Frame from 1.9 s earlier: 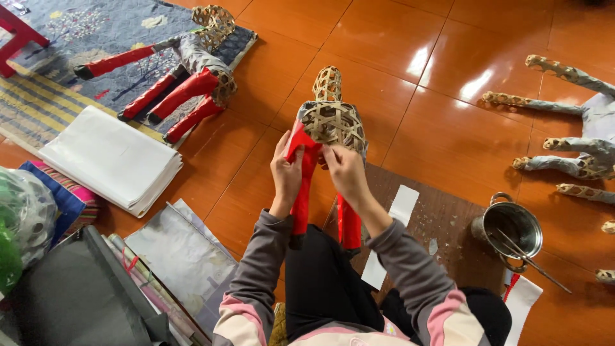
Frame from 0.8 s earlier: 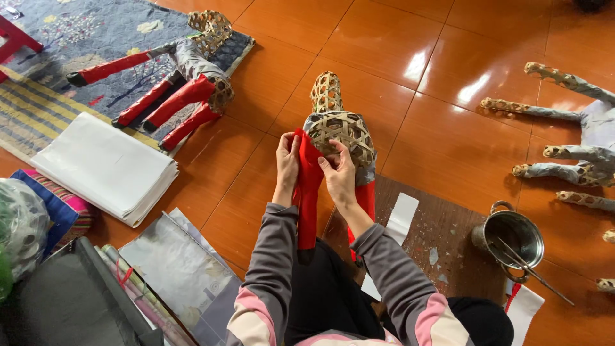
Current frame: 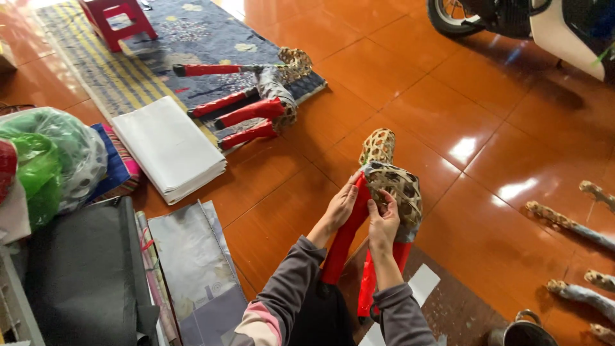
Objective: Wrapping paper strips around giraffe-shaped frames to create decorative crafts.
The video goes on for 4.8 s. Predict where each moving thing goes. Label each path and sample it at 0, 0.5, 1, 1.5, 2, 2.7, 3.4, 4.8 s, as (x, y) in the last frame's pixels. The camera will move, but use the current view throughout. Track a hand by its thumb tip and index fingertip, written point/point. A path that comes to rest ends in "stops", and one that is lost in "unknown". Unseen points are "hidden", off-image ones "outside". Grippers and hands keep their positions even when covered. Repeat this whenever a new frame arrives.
red and white paper strip: (360, 195) (364, 201) (351, 205) (355, 200) stops
red and white paper strip: (415, 293) (415, 293) (415, 293) (415, 293) (402, 310) (403, 316) (395, 310) (396, 317)
thin glue stick: outside outside outside outside outside outside (436, 309) (434, 327)
left hand: (358, 184)/(361, 168) (354, 181)/(359, 167) (335, 282)/(321, 237) (357, 340)/(364, 343) outside/(369, 328) outside/(375, 345) outside/(381, 341) outside
right hand: (370, 200)/(382, 189) (384, 205)/(392, 195) (361, 305)/(393, 278) (388, 344)/(395, 329) outside outside (432, 340)/(428, 321) outside

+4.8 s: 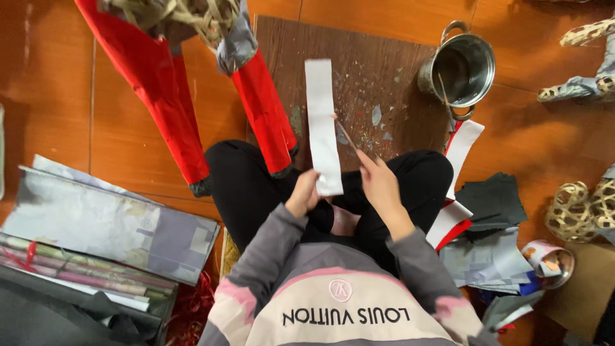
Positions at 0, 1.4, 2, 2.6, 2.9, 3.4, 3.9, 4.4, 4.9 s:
woven giraffe frame with red legs: (183, 19) (183, 19) (183, 19) (183, 19) (188, 8) (271, 44) (275, 46) (279, 36) (282, 32)
red and white paper strip: (323, 128) (322, 148) (358, 125) (287, 42) (279, 57) (312, 115) (282, 115) (276, 115) (281, 114)
thin glue stick: (348, 137) (481, 113) stops
left hand: (325, 171)/(327, 168) (322, 187)/(325, 183) (363, 140)/(357, 123) (200, 36)/(221, 19) (234, 57)/(266, 75) (295, 115)/(285, 98) (267, 120)/(291, 134) (264, 124)/(290, 123) (286, 122)/(315, 132)
right hand: (362, 169)/(357, 152) (391, 121)/(389, 111) (384, 146)/(380, 140) (325, 52)/(318, 33) (299, 85)/(297, 80) (325, 156)/(337, 161) (294, 135)/(298, 136) (294, 139)/(291, 106) (316, 99)/(308, 93)

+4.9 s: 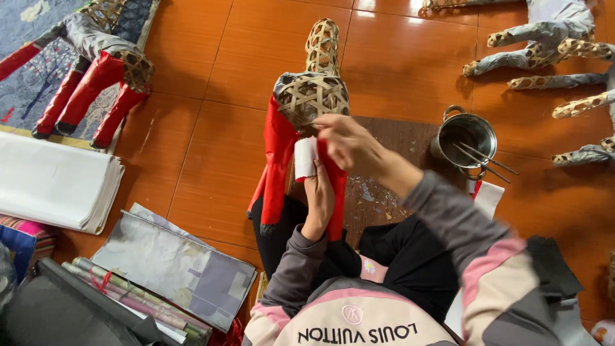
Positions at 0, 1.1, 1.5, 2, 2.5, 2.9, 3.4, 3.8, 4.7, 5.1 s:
woven giraffe frame with red legs: (310, 106) (304, 107) (307, 110) (301, 110) (303, 109) (302, 106) (277, 100) (276, 106) (275, 108) (278, 89)
red and white paper strip: (279, 131) (279, 131) (279, 131) (279, 131) (279, 131) (279, 131) (257, 133) (251, 136) (249, 143) (246, 117)
red and white paper strip: (309, 157) (326, 142) (328, 144) (324, 145) (330, 140) (327, 142) (312, 126) (307, 133) (305, 138) (309, 123)
left hand: (312, 159)/(333, 169) (347, 160)/(347, 138) (342, 163)/(346, 141) (343, 162)/(333, 135) (354, 207)/(320, 178) (260, 210)/(280, 197) (283, 195)/(260, 177) (274, 150)/(236, 117) (279, 210)/(247, 176) (280, 204)/(259, 171)
right hand: (331, 142)/(326, 139) (337, 127)/(338, 125) (348, 131)/(347, 113) (361, 117)/(341, 111) (315, 138)/(356, 111) (320, 190)/(354, 156) (324, 190)/(333, 165) (320, 190)/(320, 179) (321, 195)/(318, 183) (319, 196)/(315, 174)

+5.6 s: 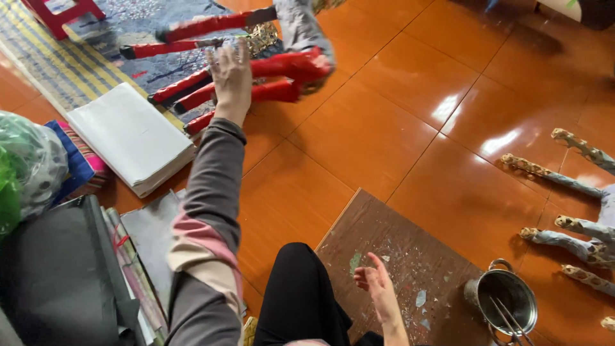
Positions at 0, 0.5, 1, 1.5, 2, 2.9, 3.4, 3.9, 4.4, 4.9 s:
woven giraffe frame with red legs: (300, 43) (292, 86) stops
red and white paper strip: (303, 65) (300, 80) hidden hidden hidden hidden hidden hidden hidden hidden
woven giraffe frame covered in grey paper: (605, 211) (605, 211) (605, 211) outside (486, 195) (388, 220) (390, 211) stops
left hand: (241, 85)/(246, 45) (353, 272)/(356, 252) (371, 282)/(373, 262) (363, 282)/(366, 263) (369, 277)/(372, 257) (389, 320)/(385, 288) (361, 299)/(365, 291) (358, 344)/(358, 345) outside (330, 331)/(333, 319)
right hand: (368, 271)/(368, 255) (380, 283)/(377, 275) (558, 252)/(550, 254) (564, 217)/(567, 224) (444, 259)/(443, 254) outside outside outside outside outside

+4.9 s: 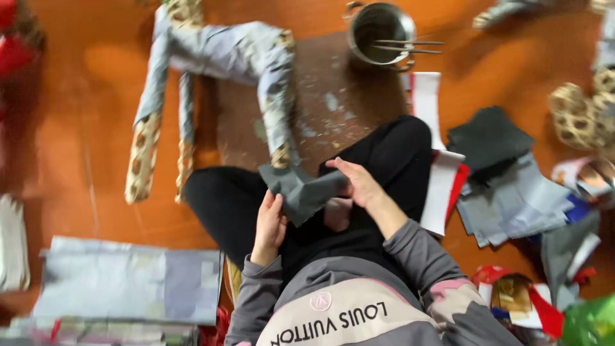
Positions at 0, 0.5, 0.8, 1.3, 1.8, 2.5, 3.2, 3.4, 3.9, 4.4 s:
dark grey paper sheet: (303, 190) (287, 184) (281, 169) (275, 157) (280, 153) (278, 153) (296, 161) (293, 156) (285, 152) (277, 156)
left hand: (281, 193)/(278, 184) (266, 185)/(270, 179) (263, 175)/(273, 170) (286, 172)/(263, 159) (287, 156)/(267, 155) (281, 138)/(268, 133) (289, 135)/(278, 123) (289, 135)/(283, 126) (288, 135)/(285, 136) (279, 138)/(283, 138)
right hand: (337, 160)/(330, 164) (303, 179)/(295, 149) (312, 160)/(308, 128) (286, 148)/(291, 150) (286, 141)/(293, 142) (278, 137)/(286, 131) (308, 190)/(306, 187) (288, 166)/(296, 171) (284, 151)/(290, 139) (281, 143)/(280, 140)

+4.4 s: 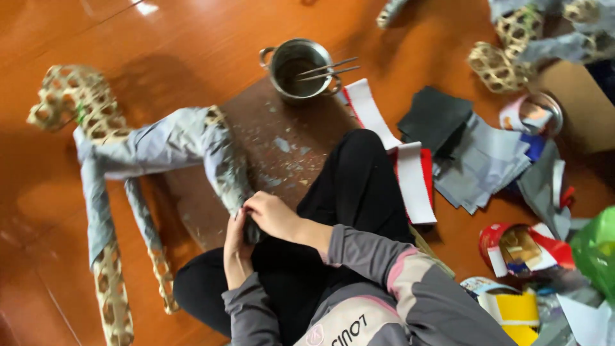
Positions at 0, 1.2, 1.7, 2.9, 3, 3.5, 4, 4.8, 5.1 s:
woven giraffe frame covered in grey paper: (159, 146) (165, 147) (159, 146) (154, 139) (150, 138) (144, 140) (140, 142) (149, 151) (158, 148)
dark grey paper sheet: (250, 226) (248, 219) (249, 216) (248, 222) (248, 221) (248, 221) (250, 221) (261, 222) (267, 221)
red and white paper strip: (414, 183) (420, 181) (428, 201) (334, 196) stops
red and white paper strip: (369, 112) (369, 112) (369, 112) (316, 118) (311, 89) (304, 92) (321, 106) (293, 175) (298, 172)
left hand: (244, 206)/(248, 202) (238, 201)/(246, 190) (238, 197)/(245, 190) (240, 203)/(246, 191) (240, 202)/(245, 189) (238, 202)/(244, 189) (240, 201)/(246, 204) (212, 223)/(232, 212) (240, 207)/(244, 207)
right hand: (248, 212)/(245, 210) (420, 148)/(422, 150) (396, 168)/(394, 166) (310, 110)/(304, 105) (309, 76)/(311, 79) (284, 106)/(301, 102) (272, 89)/(270, 80) (246, 230)/(229, 222) (269, 220)/(272, 226)

